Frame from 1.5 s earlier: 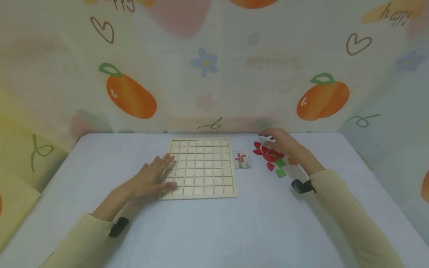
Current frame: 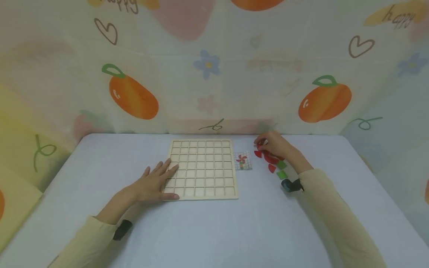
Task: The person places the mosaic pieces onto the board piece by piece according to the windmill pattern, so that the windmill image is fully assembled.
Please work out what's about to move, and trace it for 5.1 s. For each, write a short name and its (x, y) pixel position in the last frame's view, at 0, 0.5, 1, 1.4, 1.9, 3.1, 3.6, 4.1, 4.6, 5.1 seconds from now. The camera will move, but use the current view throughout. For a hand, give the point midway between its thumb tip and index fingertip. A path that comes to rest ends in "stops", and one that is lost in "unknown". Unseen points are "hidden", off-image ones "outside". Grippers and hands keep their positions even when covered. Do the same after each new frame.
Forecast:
red quarter-circle mosaic piece: (259, 146) (261, 141) (258, 138) (246, 141) (230, 145) (202, 150) stops
right hand: (252, 147) (252, 144) (248, 141) (240, 141) (226, 142) (197, 147) (197, 148) (197, 148) (207, 142) (225, 144)

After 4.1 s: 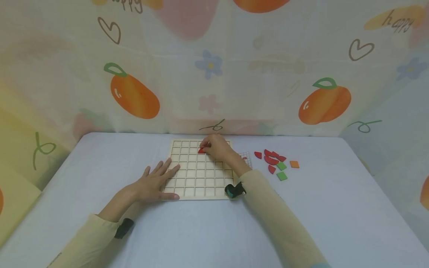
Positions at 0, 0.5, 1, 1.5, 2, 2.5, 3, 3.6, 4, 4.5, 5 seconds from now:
red quarter-circle mosaic piece: (258, 155) (258, 155) (258, 155) (258, 155) (258, 155) (259, 154) (257, 151) (241, 148) (229, 150) (218, 152) (207, 155)
right hand: (198, 148) (208, 143) (225, 144) (241, 146) (251, 150) (253, 155) (252, 150) (236, 148) (223, 149) (212, 151) (201, 152)

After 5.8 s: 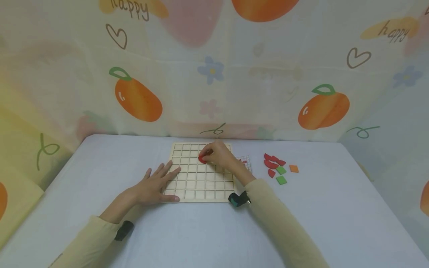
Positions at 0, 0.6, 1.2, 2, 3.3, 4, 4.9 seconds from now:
right hand: (197, 158) (198, 158) (199, 158) (221, 151) (266, 153) (276, 161) (275, 155)

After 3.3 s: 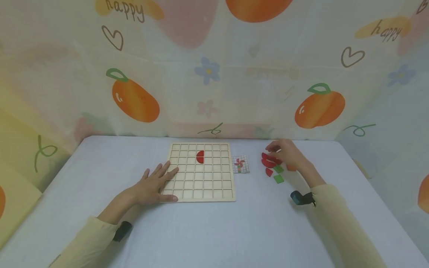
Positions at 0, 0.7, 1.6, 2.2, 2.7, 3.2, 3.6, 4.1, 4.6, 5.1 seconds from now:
red quarter-circle mosaic piece: hidden (279, 161) (279, 154) (265, 148) (244, 152) (228, 154) (217, 157) (210, 161) stops
right hand: (263, 152) (273, 160) (272, 155) (258, 149) (240, 149) (223, 151) (212, 153) (205, 156) stops

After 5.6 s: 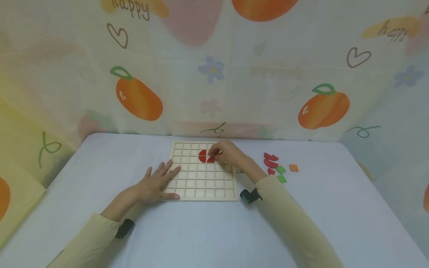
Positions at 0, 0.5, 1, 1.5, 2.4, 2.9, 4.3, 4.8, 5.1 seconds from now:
red quarter-circle mosaic piece: (267, 162) (267, 162) (267, 162) (267, 162) (267, 161) (267, 160) (253, 150) (242, 149) (236, 151)
right hand: (208, 157) (222, 155) (240, 153) (257, 157) (260, 162) (259, 161) (245, 150) (235, 149) (229, 151)

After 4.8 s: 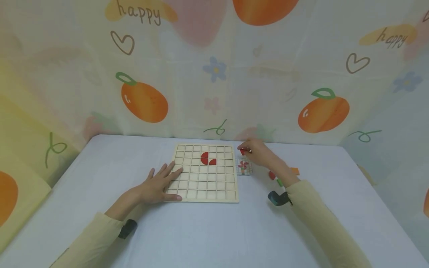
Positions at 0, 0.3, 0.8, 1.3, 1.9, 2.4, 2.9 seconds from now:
red quarter-circle mosaic piece: (243, 151) (238, 153) (226, 157) (221, 161) stops
right hand: (237, 151) (231, 154) (219, 156) (215, 158) (215, 160) (215, 161) (228, 157)

